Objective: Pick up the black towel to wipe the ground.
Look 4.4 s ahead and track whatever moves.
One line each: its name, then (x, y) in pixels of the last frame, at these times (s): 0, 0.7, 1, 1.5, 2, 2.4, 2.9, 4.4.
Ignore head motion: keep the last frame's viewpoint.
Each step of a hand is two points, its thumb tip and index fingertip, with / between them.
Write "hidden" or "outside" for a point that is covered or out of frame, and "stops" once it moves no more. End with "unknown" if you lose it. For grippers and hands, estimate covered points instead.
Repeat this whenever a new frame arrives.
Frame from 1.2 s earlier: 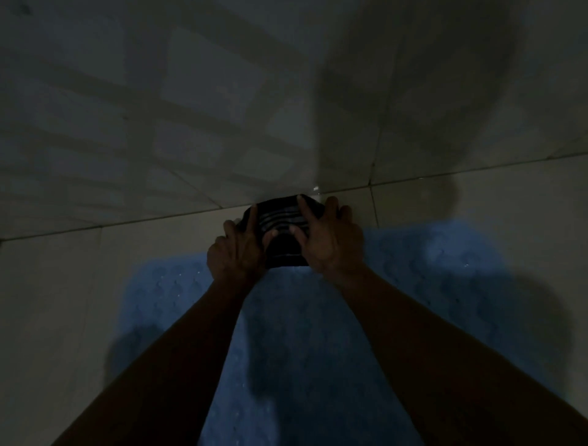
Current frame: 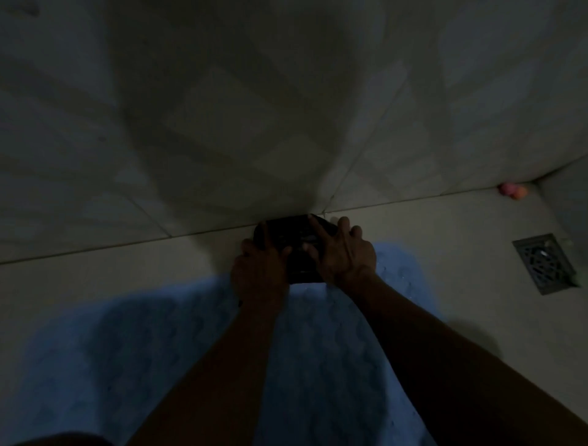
black towel with gray stripes: (296, 248) (358, 238) (396, 231) (439, 221) (461, 240) (474, 282) (481, 312) outside
left hand: (287, 245)/(258, 221) (352, 234)/(325, 212) (391, 227)/(366, 204) (436, 219)/(412, 196) (460, 240)/(437, 213) (474, 279)/(448, 249) (478, 309)/(454, 275) outside
right hand: (307, 240)/(315, 209) (371, 230)/(376, 203) (409, 223)/(414, 197) (451, 215)/(458, 191) (475, 236)/(485, 212) (489, 280)/(502, 254) (496, 313)/(511, 288) outside

